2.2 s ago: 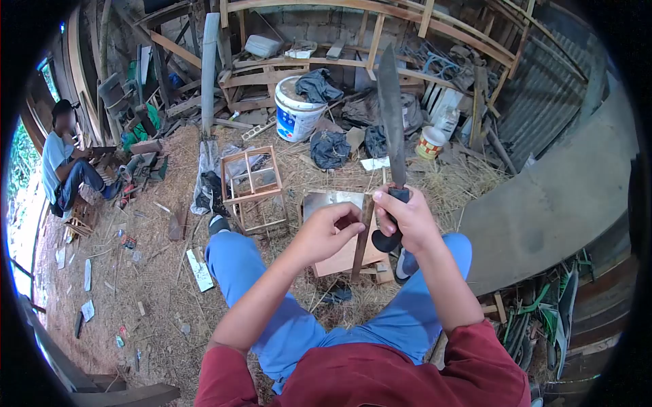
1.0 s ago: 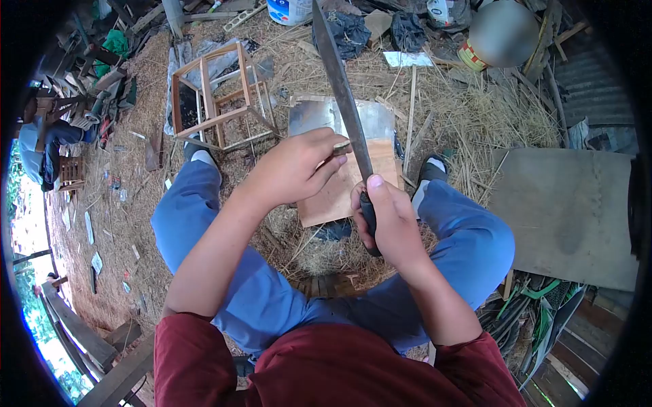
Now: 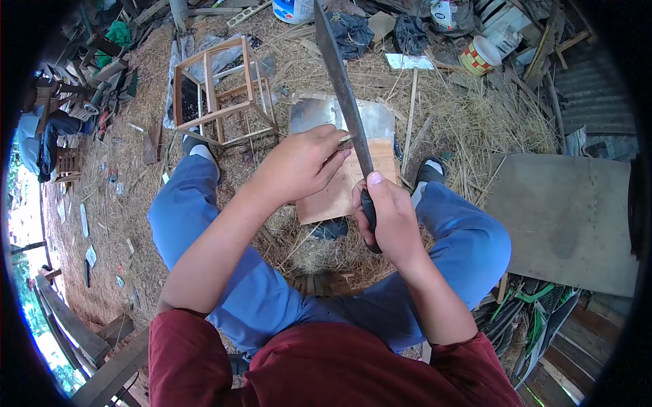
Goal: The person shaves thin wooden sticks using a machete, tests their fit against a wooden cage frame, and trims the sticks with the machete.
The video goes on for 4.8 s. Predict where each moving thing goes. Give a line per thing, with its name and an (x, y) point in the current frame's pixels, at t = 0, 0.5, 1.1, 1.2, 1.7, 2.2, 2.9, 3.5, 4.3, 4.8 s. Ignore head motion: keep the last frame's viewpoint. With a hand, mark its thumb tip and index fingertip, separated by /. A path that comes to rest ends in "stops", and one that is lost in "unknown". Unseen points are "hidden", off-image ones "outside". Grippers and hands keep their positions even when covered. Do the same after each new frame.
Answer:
machete with black handle: (352, 118) (353, 119) (351, 118) (351, 118) (352, 119) (346, 126) (308, 162) (326, 166) (321, 159) (322, 179)
thin wooden stick: (344, 141) (346, 141) (344, 140) (344, 140) (347, 140) (344, 156) (325, 174) (327, 176) (341, 167) (331, 171)
left hand: (343, 157)/(342, 143) (342, 157)/(345, 141) (341, 154)/(343, 141) (341, 154)/(343, 141) (346, 156)/(343, 146) (313, 158)/(309, 150) (358, 65)/(334, 68) (341, 95)/(343, 102) (334, 163)/(334, 154) (331, 162)/(331, 155)

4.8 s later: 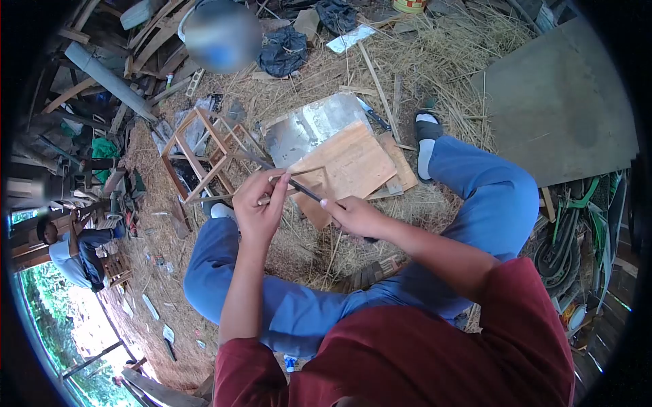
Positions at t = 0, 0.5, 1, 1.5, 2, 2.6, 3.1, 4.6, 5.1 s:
machete with black handle: (301, 189) (311, 181) (370, 151) (365, 156) (365, 160) (365, 146) (334, 128) (334, 74) (304, 118)
thin wooden stick: (290, 183) (272, 190) (268, 152) (296, 154) (294, 154) (252, 147) (264, 161) (281, 143) (286, 158)
thin wooden sliver: hidden (268, 162) (245, 148) (285, 136) (273, 135) (287, 158) hidden hidden hidden
left hand: (286, 176)/(283, 171) (259, 171)/(255, 166) (215, 162)/(219, 163) (253, 149)/(259, 154) (238, 155)/(244, 155) (216, 155)/(218, 147) (214, 155)/(221, 146) (278, 156)/(273, 148) (288, 158)/(281, 155)
right hand: (323, 201)/(342, 227) (338, 204)/(358, 214) (374, 161)/(371, 186) (371, 165)/(369, 190) (369, 170)/(367, 194) (344, 167)/(349, 171) (321, 155)/(334, 155) (308, 135)/(325, 126) (297, 175)/(311, 171)

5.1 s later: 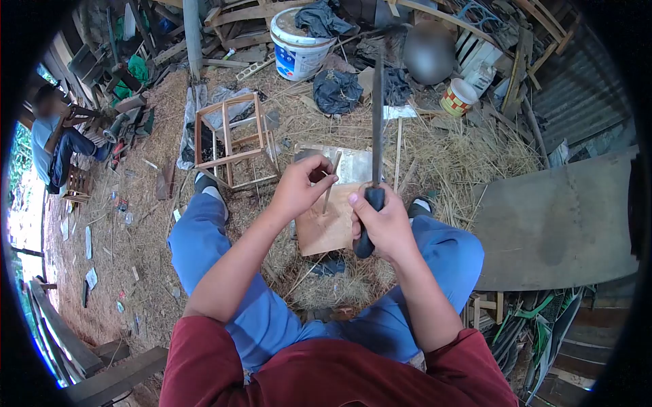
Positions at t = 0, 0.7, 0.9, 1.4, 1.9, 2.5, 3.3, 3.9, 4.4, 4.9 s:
machete with black handle: (377, 158) (344, 172) (338, 178) (337, 179) (340, 181) (319, 178) (318, 178) (318, 178) (320, 178) (316, 182)
thin wooden stick: (332, 179) (325, 186) (326, 188) (327, 194) (328, 196) (326, 203) stops
left hand: (334, 180)/(329, 175) (326, 188)/(326, 178) (326, 193)/(328, 184) (326, 198)/(329, 189) (327, 200)/(331, 191) (323, 206)/(328, 198) (325, 204)/(328, 199) (322, 207)/(328, 199) (323, 206)/(328, 199) (326, 210)/(327, 198)
right hand: (350, 194)/(357, 198) (355, 202)/(340, 226) (349, 207)/(338, 230) (347, 213)/(338, 237) (348, 214)/(341, 239) (335, 225)/(341, 241) (334, 226)/(342, 239) (334, 227)/(345, 239) stops

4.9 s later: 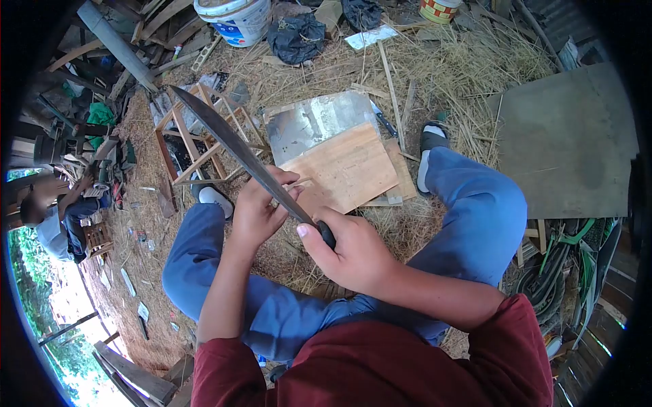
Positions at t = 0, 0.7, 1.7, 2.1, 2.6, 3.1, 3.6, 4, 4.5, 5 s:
machete with black handle: (261, 174) (312, 153) (286, 193) (298, 186) (296, 197) (314, 193) (330, 200) (329, 197) (285, 200) (300, 186)
thin wooden stick: (295, 185) (288, 177) (286, 202) (279, 201) (277, 200) (273, 190) (271, 192) (276, 194) (271, 190) (265, 190)
left hand: (299, 193)/(294, 178) (281, 182)/(281, 174) (280, 215)/(281, 203) (276, 206)/(275, 203) (273, 204)/(271, 200) (263, 194)/(261, 191) (263, 195)/(261, 194) (269, 199)/(264, 199) (257, 192)/(254, 202) (253, 193)/(249, 198)
right hand: (304, 230)/(316, 232) (327, 196)/(328, 223) (312, 217)/(316, 234) (321, 212)/(326, 223) (326, 224)/(330, 230) (337, 222)/(344, 235) (347, 222)/(353, 239) (340, 215)/(349, 235) (307, 215)/(323, 236) (321, 208)/(338, 228)

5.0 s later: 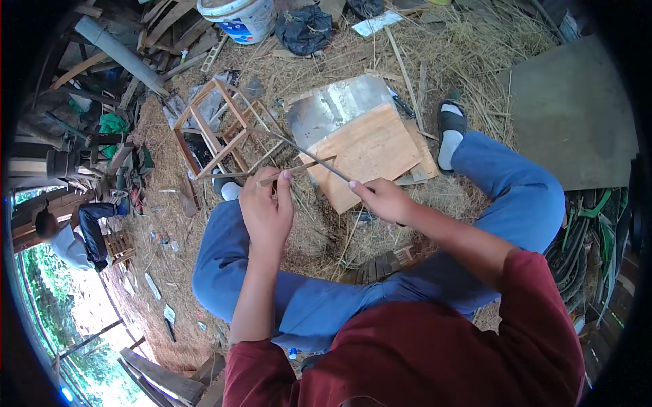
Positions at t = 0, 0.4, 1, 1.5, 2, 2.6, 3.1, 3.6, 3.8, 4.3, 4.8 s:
machete with black handle: (328, 167) (330, 178) (355, 180) (353, 172) (350, 184) (335, 188) (357, 176) (355, 182) (343, 183) (363, 177) (388, 78)
thin wooden stick: (296, 169) (298, 168) (305, 171) (308, 175) (303, 179) (306, 178) (304, 176) (298, 167) (302, 166) (297, 163) (262, 139)
left hand: (284, 173)/(280, 179) (287, 171)/(283, 176) (296, 177)/(291, 181) (300, 185)/(295, 186) (296, 188)/(292, 188) (292, 189)/(287, 184) (292, 188)/(288, 184) (286, 174)/(284, 179) (290, 170)/(287, 176) (282, 166)/(279, 173) (193, 169)/(209, 177)
right hand: (351, 186)/(368, 206) (358, 196)/(368, 208) (378, 199)/(384, 210) (374, 192)/(383, 210) (373, 206)/(376, 215) (369, 206)/(379, 218) (377, 196)/(389, 211) (372, 203)/(380, 216) (366, 201)/(379, 215) (376, 192)/(384, 214) (360, 86)/(368, 106)

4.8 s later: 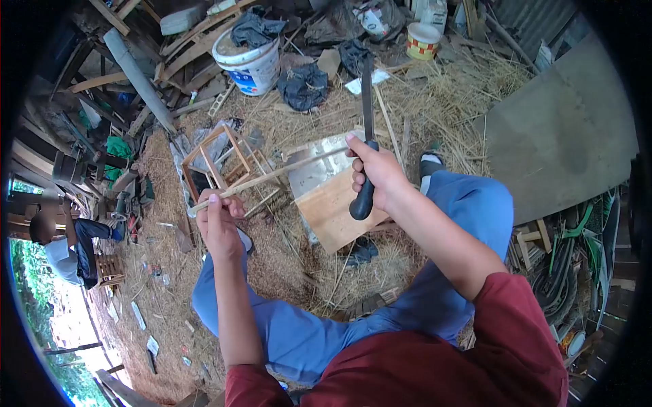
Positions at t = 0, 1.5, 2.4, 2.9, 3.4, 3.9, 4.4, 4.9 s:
machete with black handle: (369, 132) (321, 84) (334, 149) (303, 193) (290, 220) (300, 219) (301, 220) (322, 220)
thin wooden stick: (270, 176) (313, 154) (296, 192) (296, 205) (296, 224) (300, 223) (298, 223) (304, 223)
left hand: (211, 193)/(223, 203) (310, 169)/(307, 158) (295, 188)/(287, 189) (285, 197)/(280, 204) (288, 232)/(284, 241) (293, 232)/(288, 238) (289, 231)/(287, 240) (294, 231)/(290, 241)
right hand: (347, 138)/(353, 155) (307, 131)/(326, 135) (328, 171)/(343, 185) (316, 214)/(332, 235) (313, 239)/(322, 250) (327, 234)/(338, 244) (327, 234)/(339, 246) (339, 230)/(353, 239)

